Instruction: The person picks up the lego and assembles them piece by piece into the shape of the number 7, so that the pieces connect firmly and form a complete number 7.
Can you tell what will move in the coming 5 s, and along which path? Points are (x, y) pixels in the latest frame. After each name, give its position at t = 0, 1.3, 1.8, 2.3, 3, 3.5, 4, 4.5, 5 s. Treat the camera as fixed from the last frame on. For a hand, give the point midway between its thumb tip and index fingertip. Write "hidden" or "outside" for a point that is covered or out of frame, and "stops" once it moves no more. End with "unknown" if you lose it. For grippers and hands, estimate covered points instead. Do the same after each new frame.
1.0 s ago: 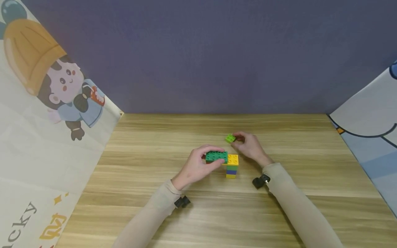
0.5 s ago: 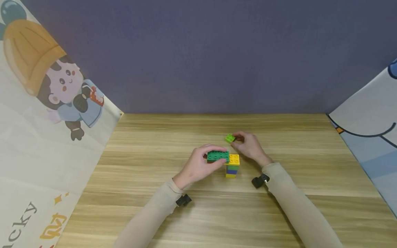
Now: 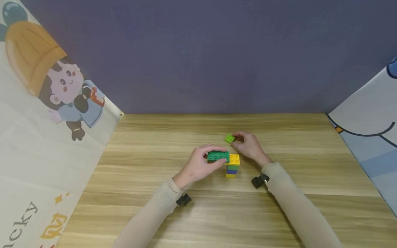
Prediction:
small lime green lego brick: (230, 138) (232, 140) (232, 141) (235, 143) (236, 151) (236, 156) stops
right hand: (234, 139) (236, 140) (237, 141) (240, 142) (242, 152) (240, 157) (239, 160) stops

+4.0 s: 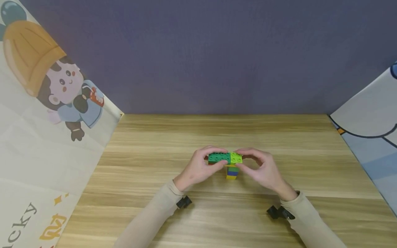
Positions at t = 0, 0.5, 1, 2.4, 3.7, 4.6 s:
small lime green lego brick: (236, 158) (236, 158) (236, 159) (234, 160) (233, 146) (230, 144)
multicolored lego assembly shaped like a 7: (230, 165) (230, 166) (230, 167) (230, 167) (231, 158) (229, 156)
left hand: (230, 159) (230, 159) (228, 160) (213, 166) (213, 151) (214, 146)
right hand: (239, 162) (239, 162) (240, 163) (242, 170) (240, 166) (237, 161)

